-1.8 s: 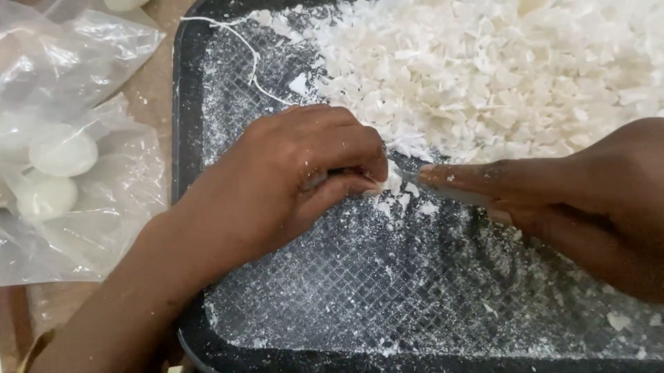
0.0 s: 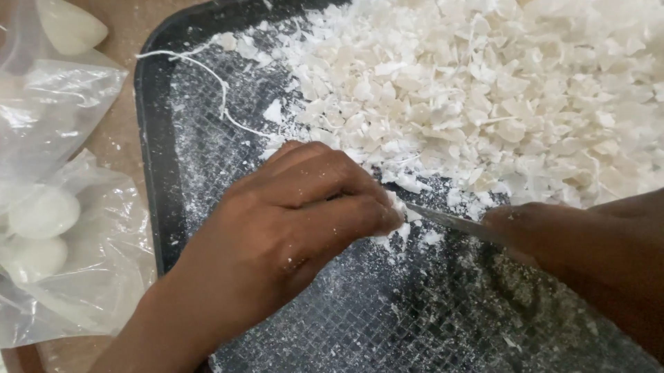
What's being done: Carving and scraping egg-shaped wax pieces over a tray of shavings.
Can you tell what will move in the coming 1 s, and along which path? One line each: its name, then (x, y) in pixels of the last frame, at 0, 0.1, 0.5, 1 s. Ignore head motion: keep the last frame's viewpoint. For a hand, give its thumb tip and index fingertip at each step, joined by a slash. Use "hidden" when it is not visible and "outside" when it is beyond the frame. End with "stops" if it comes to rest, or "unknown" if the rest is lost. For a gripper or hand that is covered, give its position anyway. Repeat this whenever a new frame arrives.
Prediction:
left hand: (381, 226)/(392, 214) (378, 220)/(395, 207) (367, 229)/(398, 216) (378, 247)/(400, 231)

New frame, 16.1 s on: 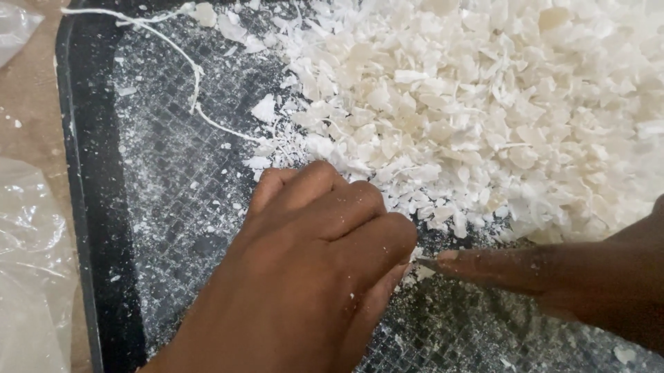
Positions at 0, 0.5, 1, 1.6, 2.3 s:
left hand: (405, 280)/(401, 266) (406, 268)/(405, 263) (406, 242)/(409, 248) (415, 251)/(410, 249) (406, 265)/(402, 247)

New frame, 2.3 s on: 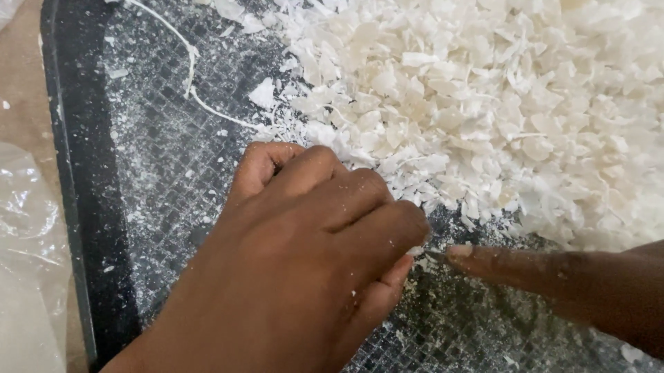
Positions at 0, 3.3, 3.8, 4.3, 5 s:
small metal knife: (438, 256) hidden hidden (442, 246) (430, 240)
translucent white wax piece: (415, 252) (484, 292) (488, 301) (495, 303) (485, 293)
left hand: (409, 271)/(405, 252) (476, 317)/(460, 292) (486, 326)/(475, 286) (492, 329)/(492, 287) (489, 327)/(487, 291)

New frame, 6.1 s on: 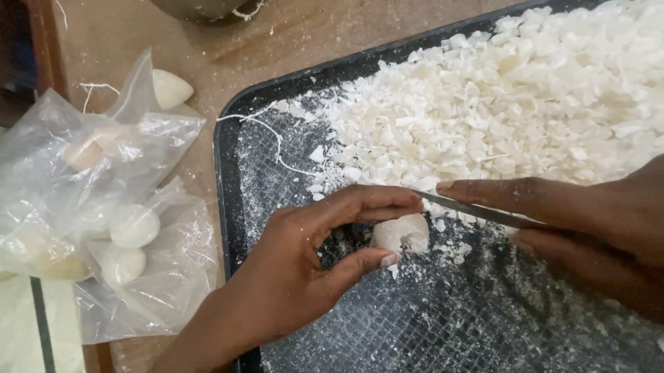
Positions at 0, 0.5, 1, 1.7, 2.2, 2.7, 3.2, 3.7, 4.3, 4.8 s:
small metal knife: (482, 212) (445, 229) (420, 240) (405, 224) (461, 201) (444, 202) (445, 205) (442, 191) (425, 193) (442, 185)
translucent white wax piece: (400, 235) (407, 241) (409, 242) (411, 241) (396, 233) (395, 226) (397, 221) (393, 210) stops
left hand: (394, 266)/(418, 203) (421, 286)/(429, 213) (422, 286)/(437, 216) (419, 289)/(429, 214) (424, 290)/(415, 209) (410, 284)/(402, 210) (405, 284)/(395, 212) (394, 304)/(373, 212) (415, 112)/(364, 19) (436, 138)/(392, 49)

